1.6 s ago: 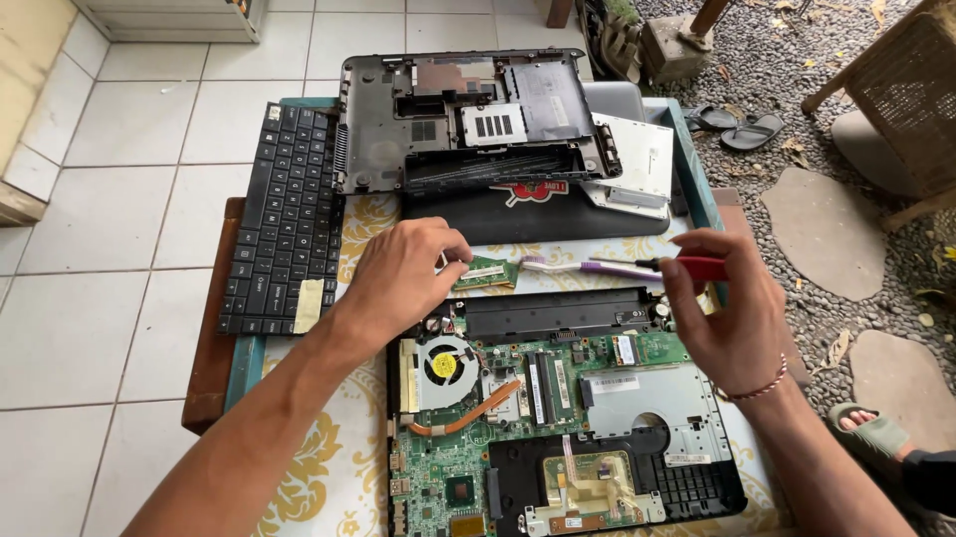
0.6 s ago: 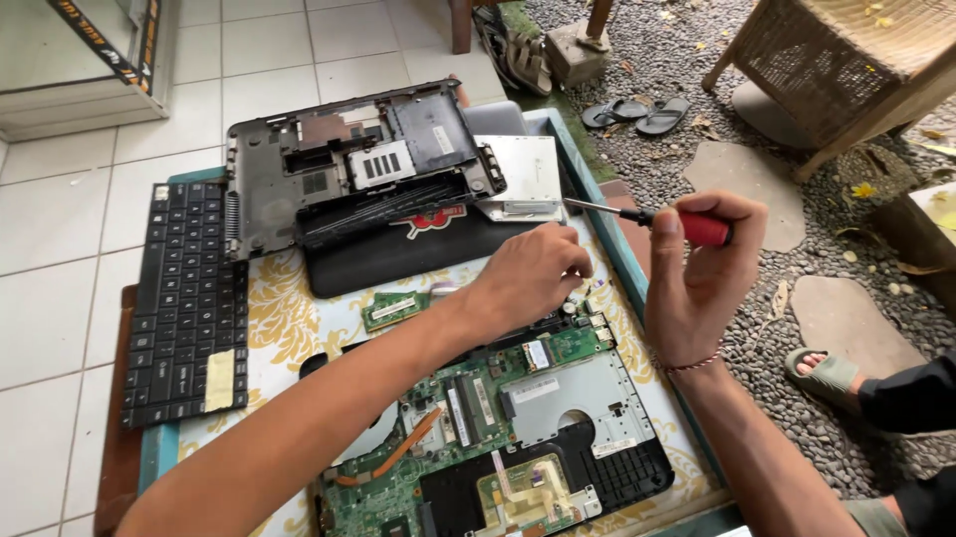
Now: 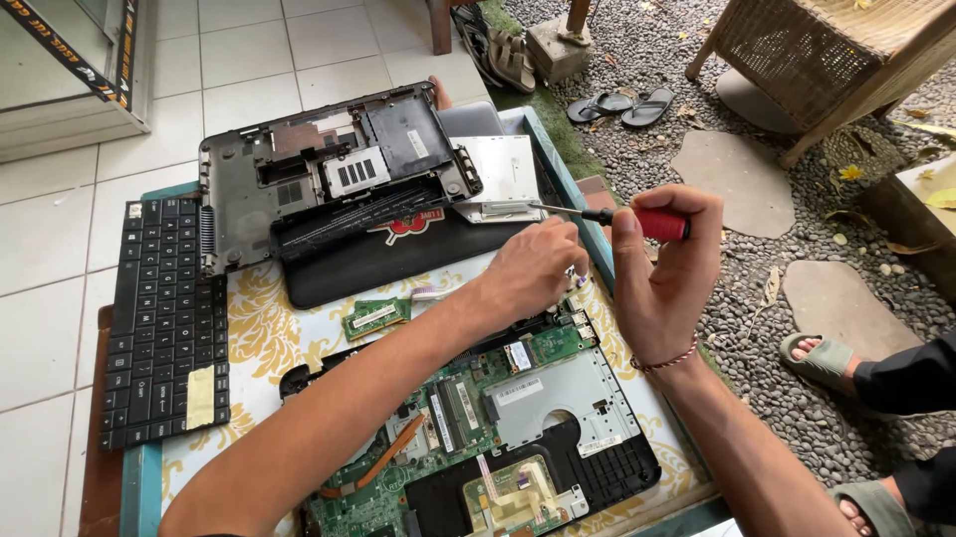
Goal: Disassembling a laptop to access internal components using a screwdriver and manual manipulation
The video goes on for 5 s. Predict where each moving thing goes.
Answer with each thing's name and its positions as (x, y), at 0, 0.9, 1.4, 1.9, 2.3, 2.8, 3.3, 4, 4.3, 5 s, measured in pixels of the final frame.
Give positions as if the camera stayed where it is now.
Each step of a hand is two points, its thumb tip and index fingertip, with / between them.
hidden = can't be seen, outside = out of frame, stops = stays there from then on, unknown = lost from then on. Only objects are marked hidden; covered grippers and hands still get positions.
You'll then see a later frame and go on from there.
red-handled screwdriver: (609, 216) (572, 275) (551, 267) (558, 258) (563, 255) (558, 271) (550, 279) (526, 281) (470, 353) (374, 421)
small wireless card with white label: (518, 355) (518, 355) (518, 356) (439, 318) (368, 307) (378, 311) (386, 310) stops
left hand: (565, 278)/(574, 281) (493, 383)/(493, 348) (513, 374)/(505, 346) (435, 335)/(434, 309) (356, 329)/(353, 300) (359, 332)/(359, 307) (371, 331)/(366, 311) (373, 382)/(370, 385) (358, 396)/(369, 396) (337, 392)/(346, 384)
right hand: (627, 207)/(648, 199) (567, 263)/(566, 227) (546, 283)/(529, 247) (552, 275)/(537, 238) (557, 269)/(543, 229) (549, 255)/(538, 234) (549, 245)/(547, 231) (529, 271)/(548, 247) (471, 356)/(477, 324) (378, 433)/(364, 414)

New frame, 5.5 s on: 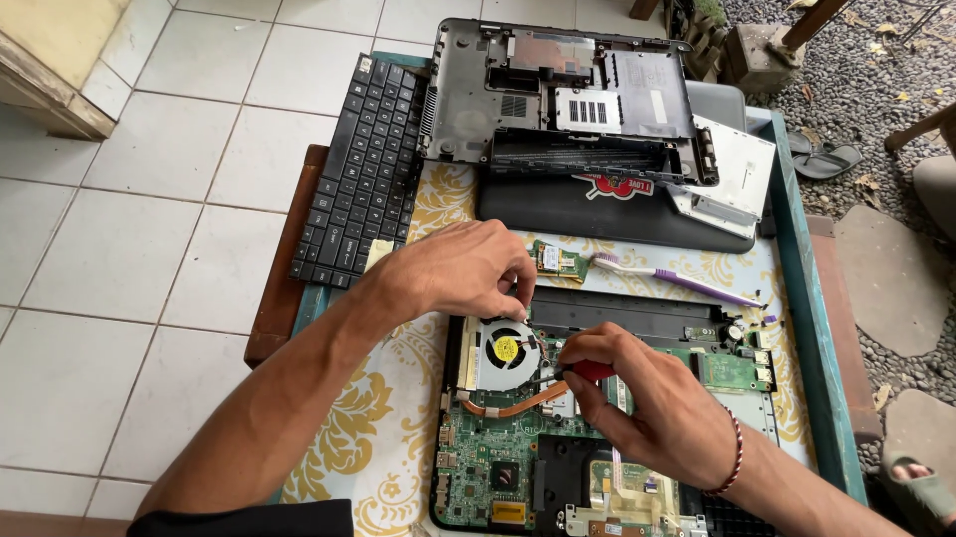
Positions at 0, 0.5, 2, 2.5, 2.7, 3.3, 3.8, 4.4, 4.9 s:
left hand: (520, 317)/(514, 310) (513, 294)/(514, 300) (536, 272)/(524, 266) (534, 245)/(527, 245) stops
right hand: (577, 384)/(567, 361) (511, 395)/(563, 384) (576, 405)/(537, 375) (557, 463)/(512, 411) (495, 425)/(537, 400) (574, 394)/(536, 367) (555, 396)/(542, 360) (554, 383)/(535, 365) (571, 390)/(546, 370)

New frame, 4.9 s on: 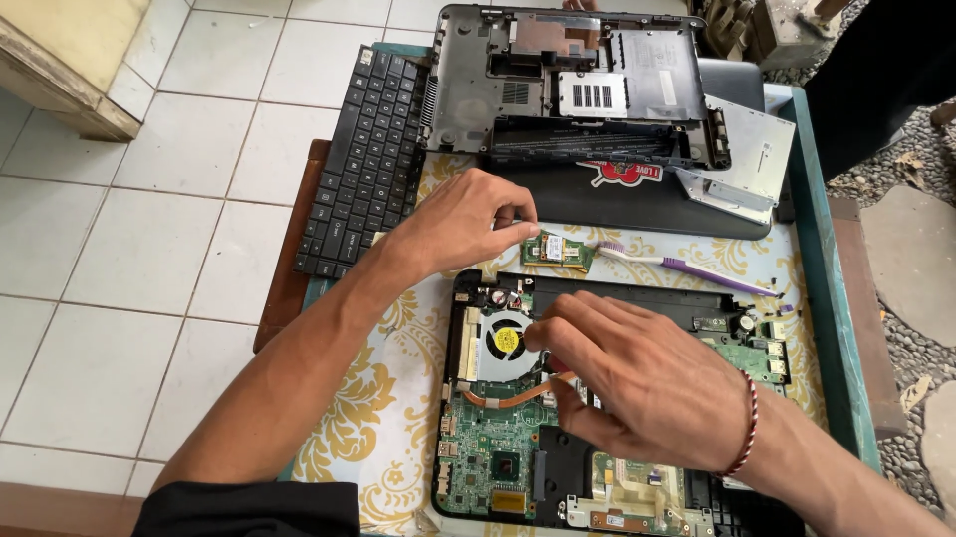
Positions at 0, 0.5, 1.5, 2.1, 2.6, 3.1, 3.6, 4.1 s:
red-handled screwdriver: (556, 364) hidden hidden hidden (633, 272) (657, 229) (638, 245) (620, 250)
left hand: (533, 230)/(528, 233) (537, 227)/(527, 232) (535, 230)/(528, 232) (538, 229)/(529, 232) (568, 253)/(564, 254) (579, 266)/(569, 267) (576, 239)/(580, 253) (587, 247)/(574, 268)
right hand: (566, 379)/(540, 359) (519, 382)/(540, 354) (519, 386)/(539, 346) (537, 381)/(522, 354) (626, 286)/(638, 244) (655, 225)/(682, 181) (606, 251)/(603, 212) (586, 252)/(593, 236)

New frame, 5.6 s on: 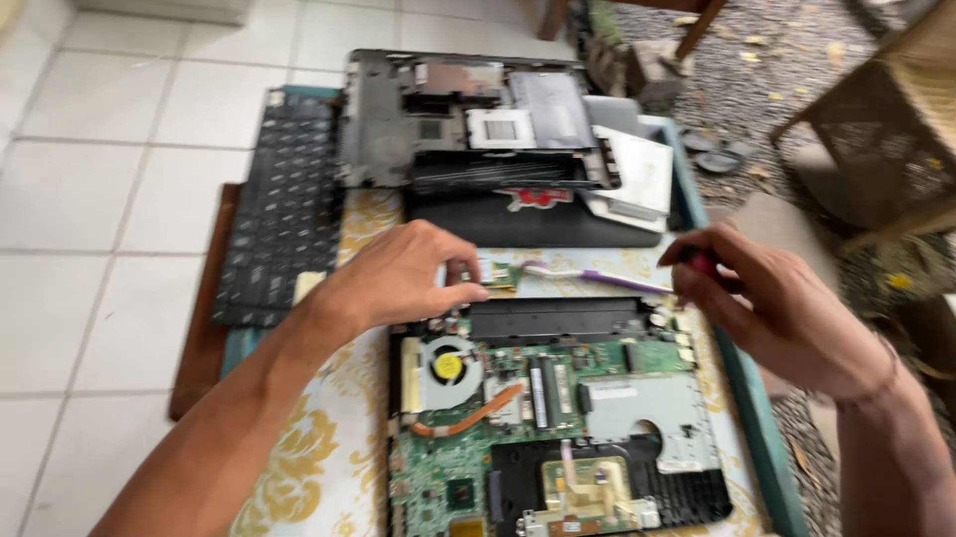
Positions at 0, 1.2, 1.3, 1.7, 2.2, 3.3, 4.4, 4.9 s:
red-handled screwdriver: (696, 265) (446, 309) (436, 316) hidden hidden hidden hidden hidden
left hand: (483, 296)/(473, 287) (424, 292)/(431, 305) (438, 305)/(423, 304) (427, 302)/(406, 301) (424, 306)/(419, 301) (405, 304)/(405, 295) (429, 304)/(408, 295) (407, 304)/(406, 286)
right hand: (682, 281)/(669, 268) (439, 330)/(434, 309) (431, 336)/(418, 315) (403, 339)/(420, 323) (432, 337)/(411, 324) (411, 350)/(379, 310) (384, 335)/(413, 302) (434, 350)/(384, 312)

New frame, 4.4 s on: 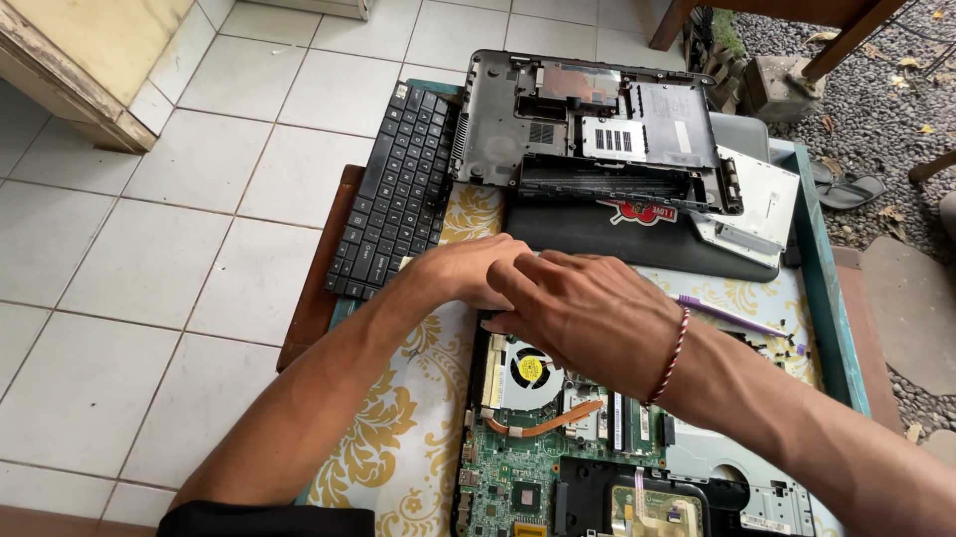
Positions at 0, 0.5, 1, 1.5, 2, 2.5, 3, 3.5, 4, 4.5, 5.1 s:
red-handled screwdriver: hidden hidden hidden hidden hidden hidden hidden hidden (658, 291) (777, 266) (684, 304)
left hand: (519, 303)/(500, 292) (497, 300)/(498, 283) (509, 295)/(502, 296) (523, 302)/(501, 292) (513, 300)/(500, 291) (521, 296)/(506, 292) (509, 301)/(497, 289) (533, 292)/(507, 294) (558, 301)/(581, 312) (620, 294)/(615, 294) (632, 313)/(661, 281)
right hand: (484, 327)/(516, 299) (532, 349)/(491, 305) (497, 319)/(510, 304) (489, 348)/(504, 304) (498, 321)/(509, 301) (528, 334)/(514, 309) (501, 317)/(518, 303) (523, 307)/(518, 294) (663, 293)/(666, 273) (781, 256)/(771, 243) (639, 317)/(657, 292)

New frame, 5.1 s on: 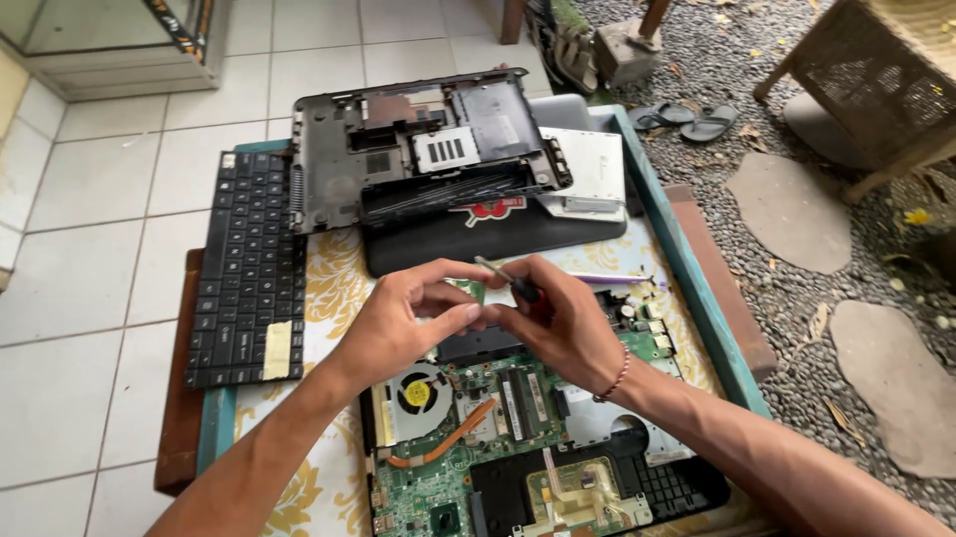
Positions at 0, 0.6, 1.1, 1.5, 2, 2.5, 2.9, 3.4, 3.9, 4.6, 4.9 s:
red-handled screwdriver: (523, 289) (522, 309) (643, 243) (681, 270) (693, 261) (570, 321) (470, 342) (502, 325) (508, 319) (555, 307) (555, 339)
left hand: (477, 313)/(495, 275) (472, 315)/(496, 268) (452, 310)/(474, 273) (443, 308)/(463, 286) (435, 311)/(452, 297) (423, 310)/(406, 322) (420, 314)/(409, 327) (403, 339)/(424, 334) (399, 358)/(421, 361) (425, 343)/(439, 356) (425, 347)/(439, 359)
right hand: (488, 314)/(497, 286) (488, 317)/(486, 305) (634, 264)/(640, 248) (666, 287)/(669, 273) (670, 279)/(669, 258) (573, 344)/(533, 311) (471, 357)/(450, 346) (492, 317)/(499, 298) (498, 293)/(500, 287) (521, 267)/(528, 281) (512, 333)/(528, 338)

